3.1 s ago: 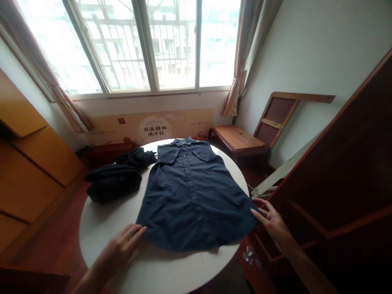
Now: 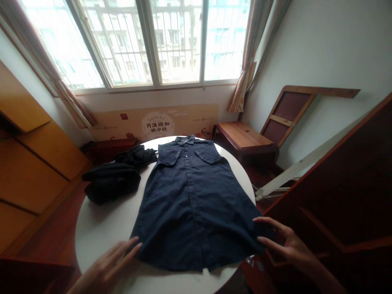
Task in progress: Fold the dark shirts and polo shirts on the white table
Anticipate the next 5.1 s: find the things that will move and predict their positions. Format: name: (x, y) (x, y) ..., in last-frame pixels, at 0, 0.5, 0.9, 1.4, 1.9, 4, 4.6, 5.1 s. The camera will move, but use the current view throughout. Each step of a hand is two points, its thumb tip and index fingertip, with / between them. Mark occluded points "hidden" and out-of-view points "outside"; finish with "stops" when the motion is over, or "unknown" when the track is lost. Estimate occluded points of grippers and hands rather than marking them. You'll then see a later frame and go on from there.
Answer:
navy button-up shirt: (191, 200) (191, 203) (188, 204) (188, 177) (187, 175) (191, 199) (189, 200) (191, 196)
left hand: (117, 258)/(143, 249) (119, 264)/(132, 260) (113, 224)/(117, 217) (160, 155)/(158, 158) (161, 147)/(161, 147) (165, 156)/(164, 154) (153, 183)/(149, 175) (154, 193)/(148, 187)
right hand: (260, 236)/(253, 222) (274, 250)/(265, 249) unknown

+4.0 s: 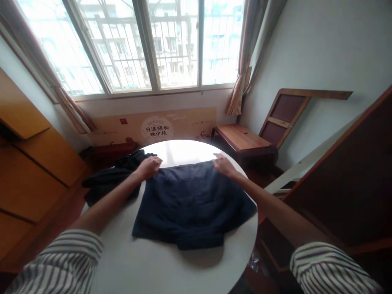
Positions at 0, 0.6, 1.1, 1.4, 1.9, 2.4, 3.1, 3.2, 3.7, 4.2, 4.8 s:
navy button-up shirt: (192, 203) (190, 204) (192, 200) (195, 200) (212, 200) (217, 193) (219, 191) (219, 192) stops
left hand: (165, 160)/(164, 158) (154, 187)/(149, 180) (155, 198)/(149, 192) (156, 199)/(153, 187) (222, 189)/(209, 167) (250, 216)/(252, 198) (242, 241)/(236, 210) (243, 242)/(236, 211) (238, 232)/(235, 211) (196, 162)/(194, 163) (206, 165)/(203, 162)
right hand: (210, 159)/(211, 155) (197, 184)/(195, 175) (180, 255)/(172, 225) (181, 237)/(175, 217) unknown

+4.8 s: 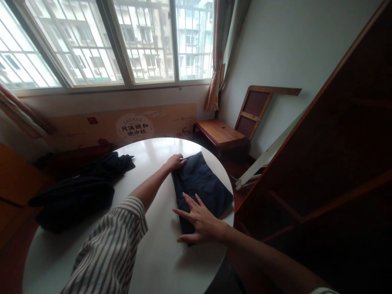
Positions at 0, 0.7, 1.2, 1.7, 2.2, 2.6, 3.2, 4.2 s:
navy button-up shirt: (200, 189) (161, 201) (159, 204) (161, 204) (157, 206) (149, 212) (141, 250) (159, 198)
left hand: (186, 162)/(184, 159) (157, 167)/(159, 165) (170, 166)/(171, 161) (141, 192)/(131, 185) (134, 191)/(135, 182) (114, 237)/(102, 205) (84, 278)/(96, 218) (139, 195)/(132, 182)
right hand: (180, 244)/(173, 208) (121, 246)/(126, 218) (164, 240)/(159, 213) (174, 179)/(179, 179) (170, 184)/(174, 183) (183, 200)/(184, 182) (192, 203)/(198, 172) (176, 184)/(179, 174)

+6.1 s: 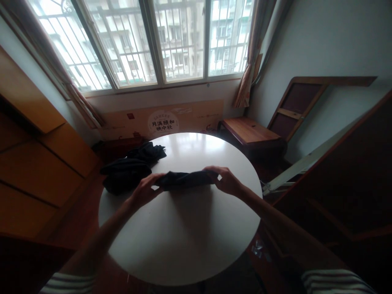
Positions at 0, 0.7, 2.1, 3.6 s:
navy button-up shirt: (187, 179) (192, 189) (187, 185) (230, 163)
left hand: (163, 184)/(166, 173) (176, 179)/(171, 177) (178, 173)/(178, 169) unknown
right hand: (208, 174)/(202, 171) (205, 176)/(208, 169) (194, 178)/(203, 170) (214, 159)/(216, 154)

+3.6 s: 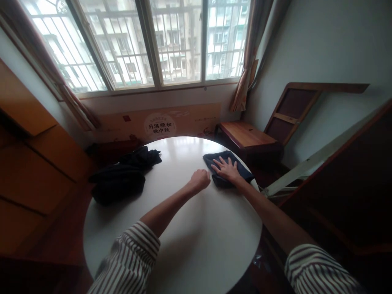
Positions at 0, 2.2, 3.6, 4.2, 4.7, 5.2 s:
navy button-up shirt: (228, 169) (238, 170) stops
black polo shirt: (118, 183) hidden (191, 217) (207, 190) (207, 187) (194, 198)

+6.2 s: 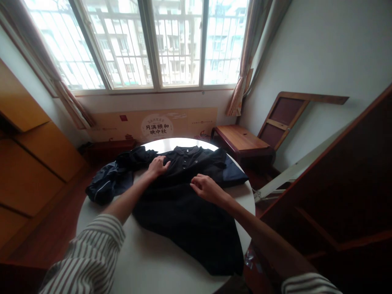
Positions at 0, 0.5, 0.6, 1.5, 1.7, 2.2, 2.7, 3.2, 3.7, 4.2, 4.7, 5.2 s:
black polo shirt: (190, 204) (188, 203) (188, 201) (188, 187) (185, 190) (184, 191) (183, 215) (186, 209) (187, 205) (184, 206) stops
left hand: (170, 163)/(166, 158) (155, 147)/(152, 140) (171, 155)/(173, 149) (182, 165)/(184, 164) (175, 227)/(174, 224) (149, 221)/(156, 218) (141, 233)/(150, 233) (182, 175)/(181, 167) (176, 168)/(177, 164) (153, 159)/(149, 157) (147, 150)/(144, 150) (164, 153)/(164, 155)
right hand: (191, 184)/(191, 186) (186, 169)/(188, 171) (186, 163)/(187, 159) (194, 200)/(196, 200) (223, 257)/(215, 246) (232, 214)/(216, 206) (227, 242)/(220, 230) unknown

